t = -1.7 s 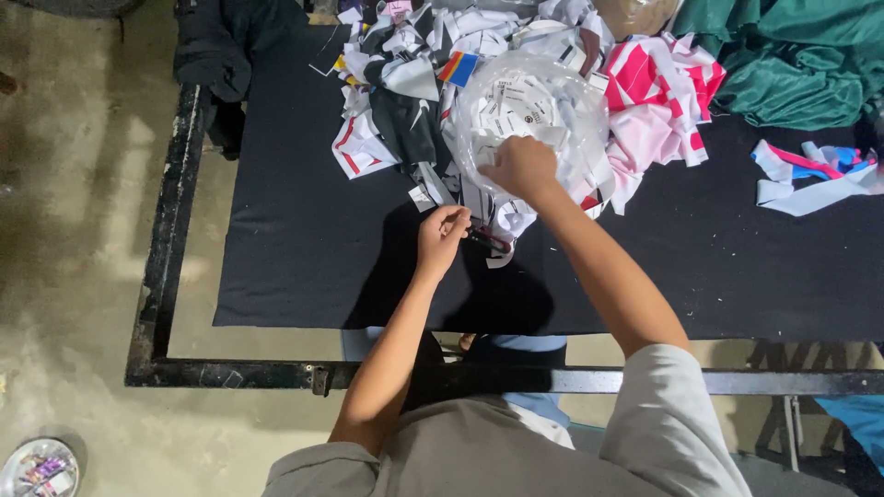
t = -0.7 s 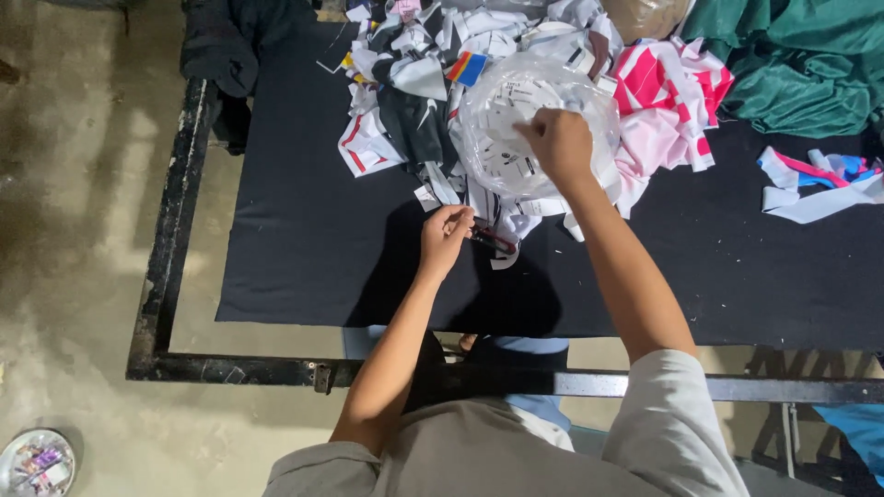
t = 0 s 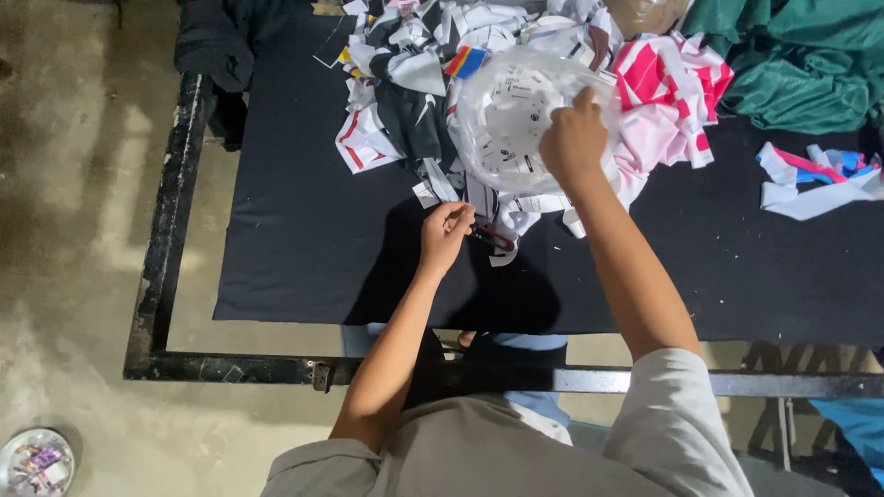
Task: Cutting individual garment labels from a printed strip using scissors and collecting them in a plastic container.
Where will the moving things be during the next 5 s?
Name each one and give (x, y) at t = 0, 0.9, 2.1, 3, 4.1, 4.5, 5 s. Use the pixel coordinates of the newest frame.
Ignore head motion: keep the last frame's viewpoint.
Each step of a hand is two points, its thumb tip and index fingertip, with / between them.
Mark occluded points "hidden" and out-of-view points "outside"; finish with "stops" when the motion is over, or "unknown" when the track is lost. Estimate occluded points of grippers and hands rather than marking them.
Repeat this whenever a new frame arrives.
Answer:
small thread snips: (490, 237) (490, 237) hidden (555, 269) hidden hidden (517, 260)
white printed label strip: (547, 203) (547, 203) (547, 203) (587, 285) (578, 292) (579, 264) (520, 281)
left hand: (471, 211)/(473, 208) (475, 213)/(474, 208) (467, 210)/(469, 202) (516, 262)/(513, 247) (494, 244)/(496, 243) (492, 239)/(496, 236) (455, 216)/(484, 214)
right hand: (569, 136)/(562, 138) (503, 119)/(522, 120) (484, 251)/(484, 230) (546, 261)/(541, 250) (531, 254)/(532, 247) (529, 249)/(531, 236) (526, 251)/(513, 229)

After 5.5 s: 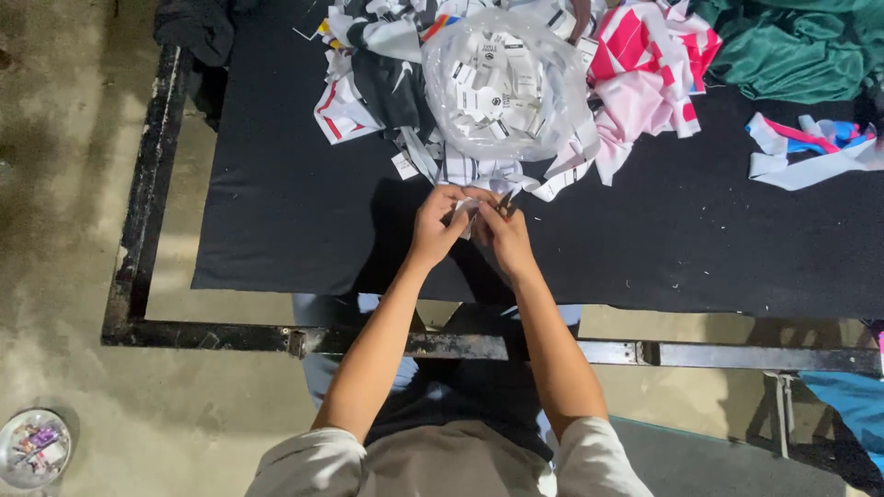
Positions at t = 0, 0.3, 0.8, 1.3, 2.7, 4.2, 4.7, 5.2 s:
small thread snips: (506, 204) (544, 192) (556, 205) (570, 216) (590, 221) (521, 215) (550, 214) (455, 238)
white printed label strip: (470, 210) (486, 181) (489, 185) (488, 183) (510, 181) (478, 202) (480, 190) (490, 194)
left hand: (467, 210)/(464, 195) (457, 189)/(452, 178) (445, 188)/(439, 174) (436, 185)/(428, 167) (433, 185)/(432, 170) (448, 196)/(448, 192) (441, 182)/(439, 181) (456, 193)/(455, 187)
right hand: (479, 204)/(468, 190) (519, 183)/(512, 161) (540, 192)/(540, 166) (547, 201)/(550, 170) (566, 198)/(585, 168) (497, 211)/(512, 216) (537, 197)/(548, 201) (455, 237)/(460, 186)

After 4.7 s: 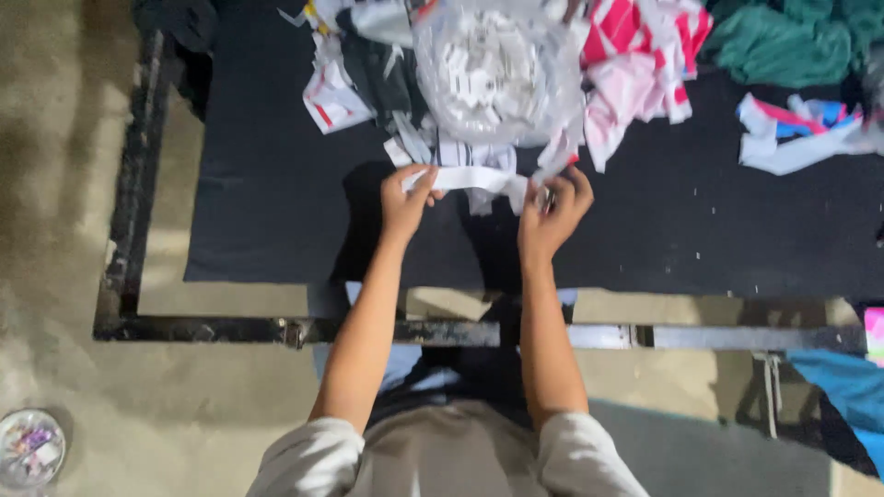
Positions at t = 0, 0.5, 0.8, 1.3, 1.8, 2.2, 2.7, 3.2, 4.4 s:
small thread snips: (547, 199) (454, 226) (474, 221) (508, 212) (542, 204) (551, 205) (566, 203) (579, 205) (564, 198)
white printed label strip: (477, 178) (486, 181) (476, 174) (483, 170) (490, 169) (493, 168) (493, 164) (490, 172) (521, 188)
left hand: (437, 171)/(435, 170) (452, 181)/(451, 175) (440, 171)/(448, 172) (427, 167)/(432, 168) (425, 167)/(431, 168) (423, 166)/(430, 165) (413, 162)/(419, 161) (422, 175)/(431, 166) (471, 195)/(473, 173)
right hand: (534, 182)/(545, 186) (453, 225)/(456, 174) (497, 204)/(517, 154) (511, 190)/(533, 159) (527, 189)/(549, 159) (530, 193)/(558, 161) (540, 193)/(568, 159) (561, 186)/(567, 168) (521, 193)/(539, 156)

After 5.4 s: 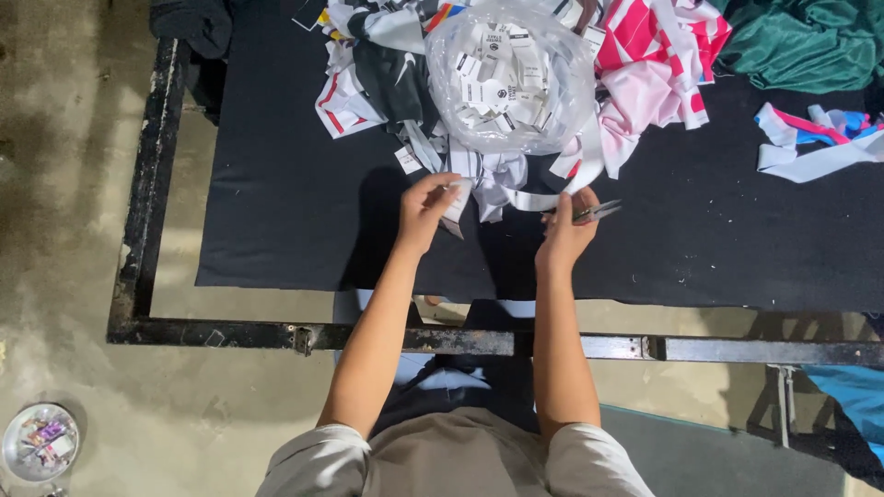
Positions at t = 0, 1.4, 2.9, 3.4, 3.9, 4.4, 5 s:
small thread snips: (594, 213) (519, 199) (489, 210) stops
white printed label strip: (532, 200) (547, 192) (540, 203) stops
left hand: (460, 188)/(461, 177) (461, 195)/(460, 169) (477, 216)/(486, 188) stops
right hand: (565, 193)/(579, 189) (504, 211)/(500, 204) (503, 200)/(504, 231) (499, 202)/(503, 228) (499, 204)/(501, 225) stops

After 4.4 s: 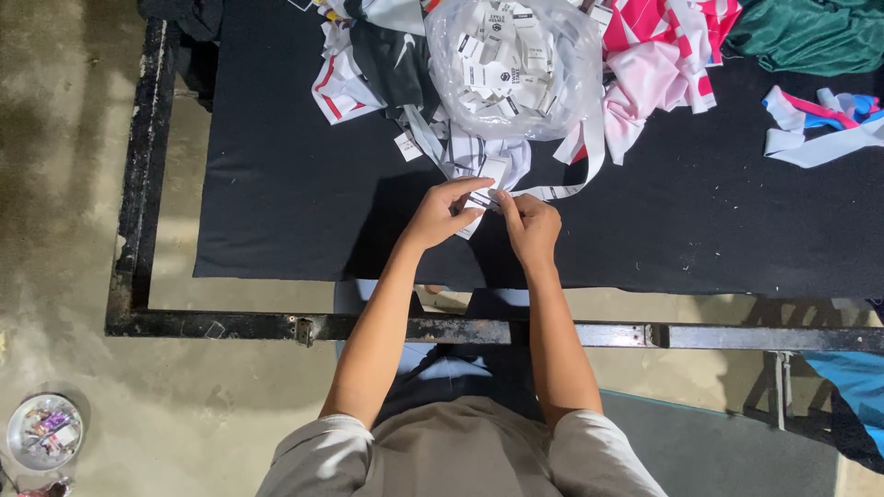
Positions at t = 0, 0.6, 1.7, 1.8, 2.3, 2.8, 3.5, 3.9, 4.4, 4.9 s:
small thread snips: (493, 202) (493, 203) (527, 198) (534, 196) (544, 195) (507, 198) (525, 200) (524, 199) (536, 197) (538, 193)
white printed label strip: (546, 192) (545, 192) (556, 191) (567, 189) (573, 190) (554, 193) (557, 190) (560, 189) (569, 186) (570, 186)
cut white garment label: hidden hidden (485, 195) (484, 205) (492, 191) (492, 199) (492, 177) (495, 180) stops
left hand: (479, 210)/(493, 181) (481, 212)/(495, 183) (487, 205)/(486, 169) (489, 206)/(486, 169) (478, 192)/(478, 173) (481, 196)/(482, 176) (491, 195)/(475, 154) (485, 196)/(475, 158) (484, 193)/(472, 160) (474, 183)/(467, 159)
right hand: (501, 192)/(501, 211) (501, 194)/(503, 211) (496, 192)/(499, 203) (504, 188)/(508, 201) (512, 188)/(519, 186) (492, 202)/(497, 206) (495, 196)/(502, 196) (497, 193)/(500, 191) (502, 189)/(509, 203) (510, 189)/(514, 202)

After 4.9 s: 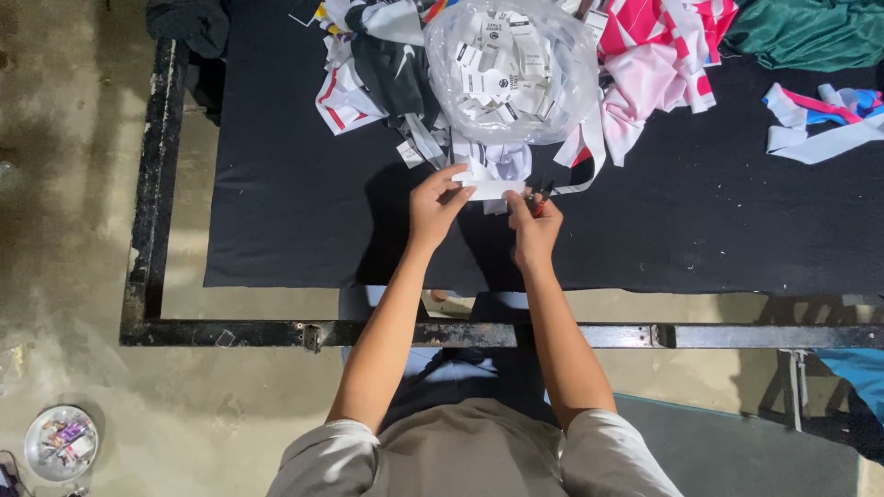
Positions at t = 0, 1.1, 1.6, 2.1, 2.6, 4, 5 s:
small thread snips: (539, 196) (493, 72) (533, 165) (519, 210) (585, 203) (495, 215) (537, 203)
white printed label strip: (569, 188) (525, 196) (494, 180) (487, 193) (485, 182) (512, 191) (488, 182)
left hand: (474, 188)/(466, 164) (481, 193)/(482, 179) (480, 187)/(476, 179) (455, 178)/(460, 204) (370, 163)/(387, 204) (445, 176)/(446, 167) (460, 183)/(460, 172)
right hand: (510, 192)/(515, 205) (517, 84)/(515, 92) (512, 159)/(511, 140) (485, 209)/(496, 167) (556, 188)/(576, 161) (459, 215)/(463, 217) (506, 200)/(513, 165)

